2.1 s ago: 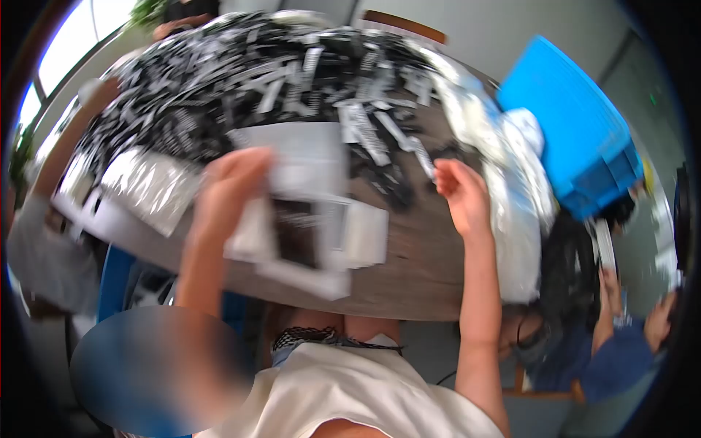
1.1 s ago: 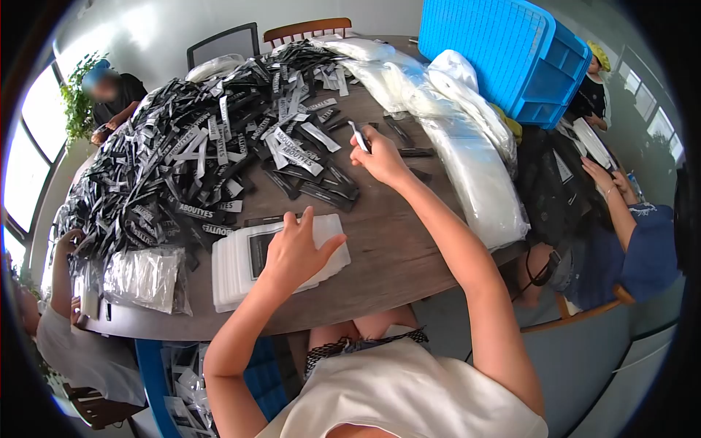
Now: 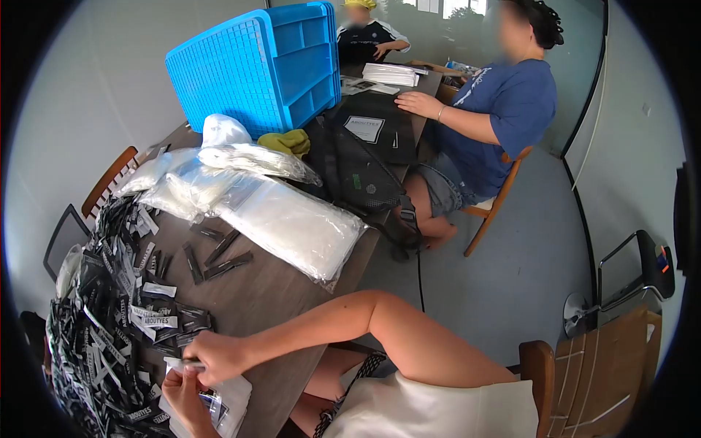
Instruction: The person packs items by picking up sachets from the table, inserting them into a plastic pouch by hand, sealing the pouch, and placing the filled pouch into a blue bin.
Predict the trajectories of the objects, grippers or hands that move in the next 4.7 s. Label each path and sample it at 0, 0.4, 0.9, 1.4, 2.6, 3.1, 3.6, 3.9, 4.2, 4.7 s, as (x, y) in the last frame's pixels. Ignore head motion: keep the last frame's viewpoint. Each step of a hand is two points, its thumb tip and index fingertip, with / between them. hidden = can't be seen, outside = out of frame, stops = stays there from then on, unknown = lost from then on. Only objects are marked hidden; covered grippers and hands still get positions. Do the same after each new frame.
frosted pouch with black label: (208, 396) (160, 362) (175, 376) (178, 378) (193, 388) (200, 393) outside hidden hidden hidden
black and white sachet bunch: (191, 362) (184, 335) (180, 313) (183, 329) hidden hidden hidden hidden hidden hidden
left hand: (185, 364)/(192, 377) (198, 367)/(195, 378) (204, 370)/(150, 345) (211, 372)/(157, 345) (169, 367)/(170, 364) (169, 383)/(176, 380) outside outside outside outside
right hand: (197, 379)/(197, 368) (190, 340)/(180, 325) (171, 300)/(169, 301) (173, 336)/(172, 314) (184, 353)/(187, 351) (186, 359)/(192, 363) (212, 278)/(207, 272) (169, 311)/(176, 302) (161, 272)/(184, 292) (159, 249)/(162, 276)

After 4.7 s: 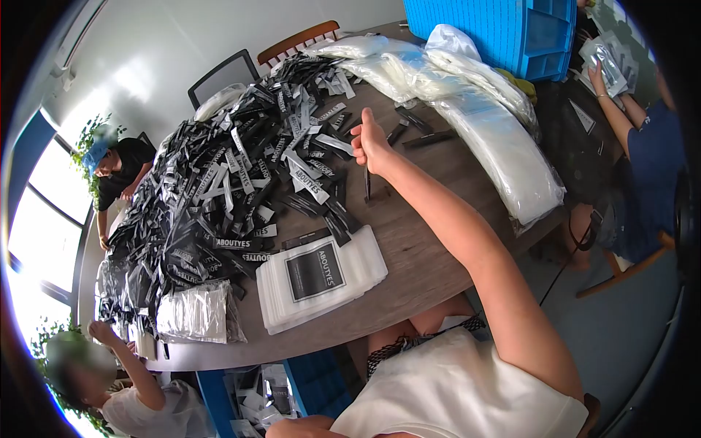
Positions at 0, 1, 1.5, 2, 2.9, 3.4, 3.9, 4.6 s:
frosted pouch with black label: (322, 270) (322, 270) (314, 263) (309, 255) (318, 220) (326, 222) (319, 214) (323, 225)
black and white sachet bunch: hidden (359, 148) (389, 188) (381, 212) (402, 163) (402, 157) (369, 180) (363, 208)
left hand: outside (383, 246)/(350, 231) (361, 238)/(360, 249) (352, 213)/(352, 227) (361, 232)/(315, 178) (365, 236)/(324, 179) (356, 226)/(301, 177) (367, 229)/(319, 180)
right hand: (367, 108)/(354, 133) (350, 156)/(362, 154) (364, 171)/(384, 192) (361, 226)/(348, 221) (396, 136)/(399, 152) (410, 147)/(413, 133) (380, 175)/(377, 163) (364, 215)/(350, 206)

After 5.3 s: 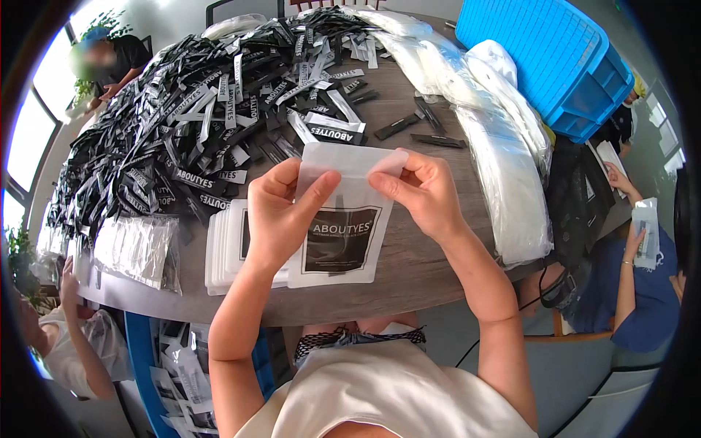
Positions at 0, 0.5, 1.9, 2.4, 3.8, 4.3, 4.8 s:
frosted pouch with black label: (340, 217) (345, 250) hidden hidden hidden hidden hidden
frosted pouch with black label: (263, 239) (263, 239) (263, 239) (263, 239) (304, 222) (305, 210) (327, 218)
black and white sachet bunch: hidden hidden (329, 135) (425, 167) (376, 190) (360, 178) (388, 176)
left hand: (335, 175)/(329, 179) (340, 203)/(330, 206) (288, 244)/(285, 227) (360, 233)/(330, 208) (353, 204)/(343, 217) (332, 213)/(315, 224) (365, 246)/(336, 149)
right hand: (373, 181)/(370, 178) (369, 193)/(365, 182) (338, 131)/(343, 128) (400, 138)/(406, 146) (361, 215)/(366, 210) (358, 190)/(367, 179) (364, 180)/(370, 192)

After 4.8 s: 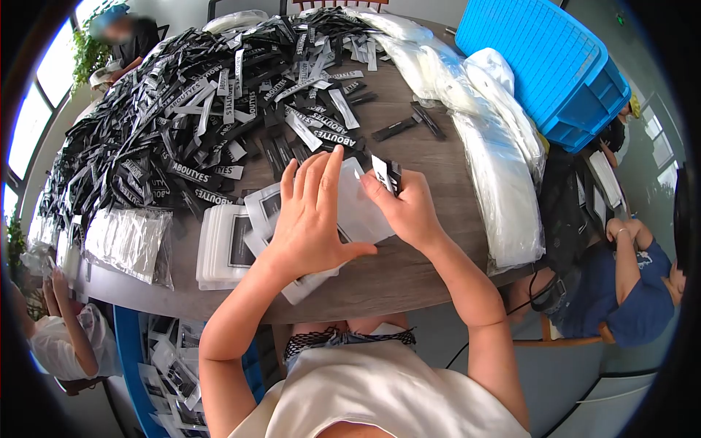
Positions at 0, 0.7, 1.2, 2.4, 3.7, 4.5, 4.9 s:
frosted pouch with black label: (323, 217) (317, 211) (320, 220) (314, 222) (352, 253) (169, 361) hidden
black and white sachet bunch: (387, 176) (415, 187) (397, 193) (341, 206) hidden hidden hidden
left hand: (361, 245)/(338, 148) (357, 232)/(326, 149) (360, 239)/(339, 157) (354, 225)/(312, 149) (348, 209)/(349, 200) (164, 330)/(160, 336) (192, 318)/(189, 310)
right hand: (364, 180)/(368, 192) (405, 180)/(411, 165) (373, 195)/(365, 189) (346, 213)/(341, 194) (361, 210)/(358, 204) (297, 134)/(296, 121) (320, 119)/(318, 102)

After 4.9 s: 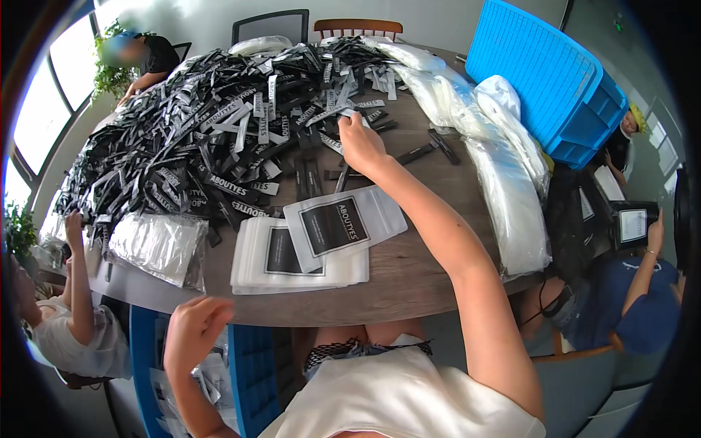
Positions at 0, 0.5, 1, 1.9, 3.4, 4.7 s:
frosted pouch with black label: (342, 224) (342, 224) (355, 230) (352, 230) (366, 234) (352, 232)
black and white sachet bunch: (353, 118) (399, 132) (375, 165) (430, 175) (439, 317) hidden
left hand: (230, 316)/(227, 308) (366, 262)/(362, 252) (410, 259)/(390, 218) (400, 240)/(381, 218) (394, 232)/(385, 237) (393, 230)/(382, 240)
right hand: (350, 144)/(348, 129) (398, 126)/(394, 120) (372, 168)/(378, 161) (408, 167)/(412, 190) (451, 390)/(439, 338) (458, 402)/(435, 386)

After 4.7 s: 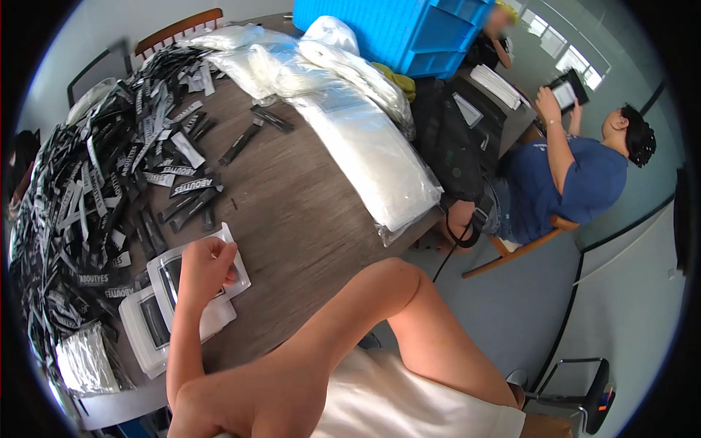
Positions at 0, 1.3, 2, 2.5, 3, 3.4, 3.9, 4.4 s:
frosted pouch with black label: (195, 274) (170, 253) (158, 267) (158, 267) (158, 267) (166, 257) (178, 238) (164, 233)
black and white sachet bunch: hidden (221, 219) (224, 187) (224, 190) (227, 191) (229, 192) (238, 172) (220, 195)
left hand: (234, 248)/(230, 263) (217, 275)/(165, 208) (197, 269)/(142, 201) (204, 297)/(195, 223) (206, 289)/(193, 213) (202, 272)/(188, 205) (209, 264)/(172, 189) (198, 251)/(147, 185)
right hand: outside (200, 219)/(212, 220) (234, 169)/(232, 159) (224, 174)/(222, 168) unknown

